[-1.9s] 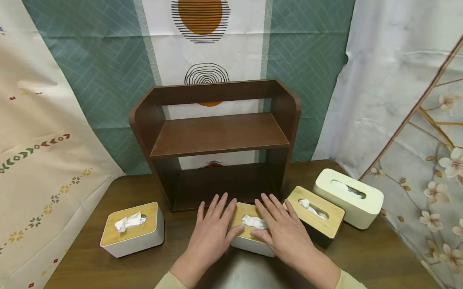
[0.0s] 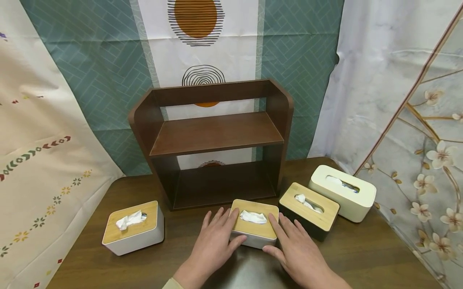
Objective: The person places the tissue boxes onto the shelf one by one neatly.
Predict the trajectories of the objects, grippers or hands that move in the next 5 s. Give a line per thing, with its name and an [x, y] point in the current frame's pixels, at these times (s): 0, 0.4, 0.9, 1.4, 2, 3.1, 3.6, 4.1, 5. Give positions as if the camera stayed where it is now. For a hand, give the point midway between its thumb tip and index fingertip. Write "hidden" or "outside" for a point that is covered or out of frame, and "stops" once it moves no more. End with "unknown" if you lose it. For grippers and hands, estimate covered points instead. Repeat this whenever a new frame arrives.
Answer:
white tissue box with bamboo lid: [253, 222] [253, 223] [250, 219] [247, 212] [244, 199] [244, 186] [245, 182] stops
left hand: [239, 224] [239, 224] [238, 221] [235, 215] [233, 202] [235, 188] [236, 183] stops
right hand: [264, 231] [262, 229] [258, 222] [255, 213] [253, 200] [252, 185] [252, 180] stops

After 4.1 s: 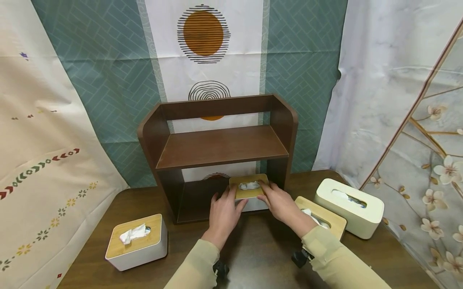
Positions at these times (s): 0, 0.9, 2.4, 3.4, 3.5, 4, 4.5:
left hand: [241, 192] [241, 193] [239, 194] [230, 200] [228, 201] [216, 210] unknown
right hand: [256, 190] [257, 191] [256, 191] [246, 202] [243, 203] [233, 209] [218, 218]

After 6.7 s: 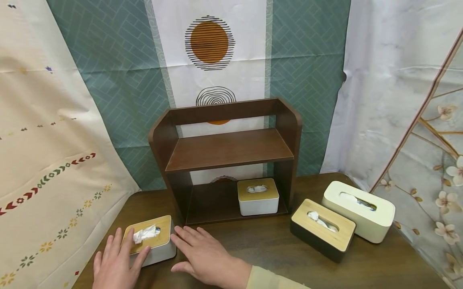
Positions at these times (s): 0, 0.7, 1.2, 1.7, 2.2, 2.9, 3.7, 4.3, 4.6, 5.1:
white tissue box with bamboo lid: [149, 240] [149, 240] [148, 241] [149, 241] [149, 242] [152, 243] [161, 239] [179, 234] [187, 230] [196, 227]
left hand: [138, 238] [136, 245] [134, 247] [132, 249] [132, 250] [135, 249] [144, 247] [163, 241] [170, 238] [180, 234]
right hand: [169, 253] [166, 256] [165, 258] [161, 255] [157, 256] [156, 255] [169, 250] [188, 243] [195, 240] [205, 236]

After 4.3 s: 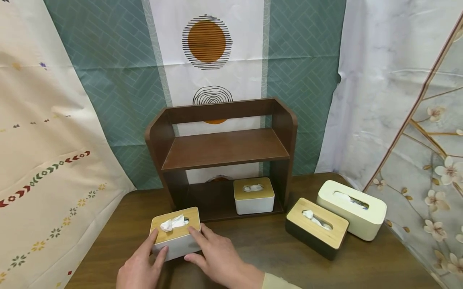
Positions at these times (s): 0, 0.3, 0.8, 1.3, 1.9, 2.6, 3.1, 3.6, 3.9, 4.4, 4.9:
white tissue box with bamboo lid: [176, 233] [184, 229] [193, 226] [203, 219] [207, 211] [207, 205] [206, 203] stops
left hand: [159, 239] [167, 236] [176, 232] [187, 226] [193, 217] [193, 213] [194, 211] [196, 217] stops
right hand: [184, 242] [191, 239] [201, 234] [211, 225] [215, 217] [213, 213] stops

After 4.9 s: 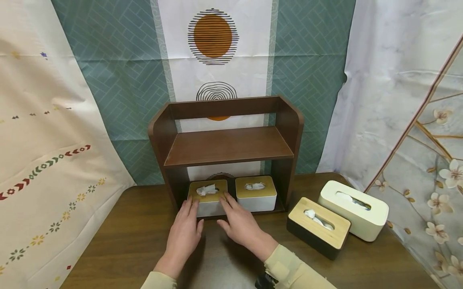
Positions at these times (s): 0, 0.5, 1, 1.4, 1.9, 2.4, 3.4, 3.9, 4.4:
left hand: [198, 211] [201, 209] [219, 208] [235, 211] [255, 215] [275, 219] [296, 224] [299, 228] [298, 231]
right hand: [217, 209] [223, 213] [244, 213] [259, 217] [280, 223] [299, 229] [322, 243] [322, 246] [322, 248]

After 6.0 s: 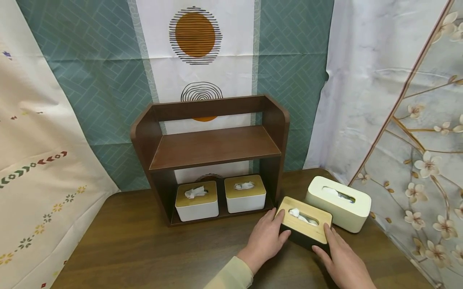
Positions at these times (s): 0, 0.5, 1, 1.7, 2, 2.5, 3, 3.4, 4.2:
black tissue box with bamboo lid: [304, 224] [304, 224] [305, 224] [299, 218] [295, 211] [285, 199] [275, 184] [264, 169] [249, 149]
left hand: [284, 221] [285, 222] [285, 222] [279, 220] [274, 217] [264, 208] [253, 194] [242, 181] [228, 157]
right hand: [318, 236] [319, 234] [319, 231] [317, 226] [312, 220] [305, 208] [296, 189] [286, 173] [268, 149]

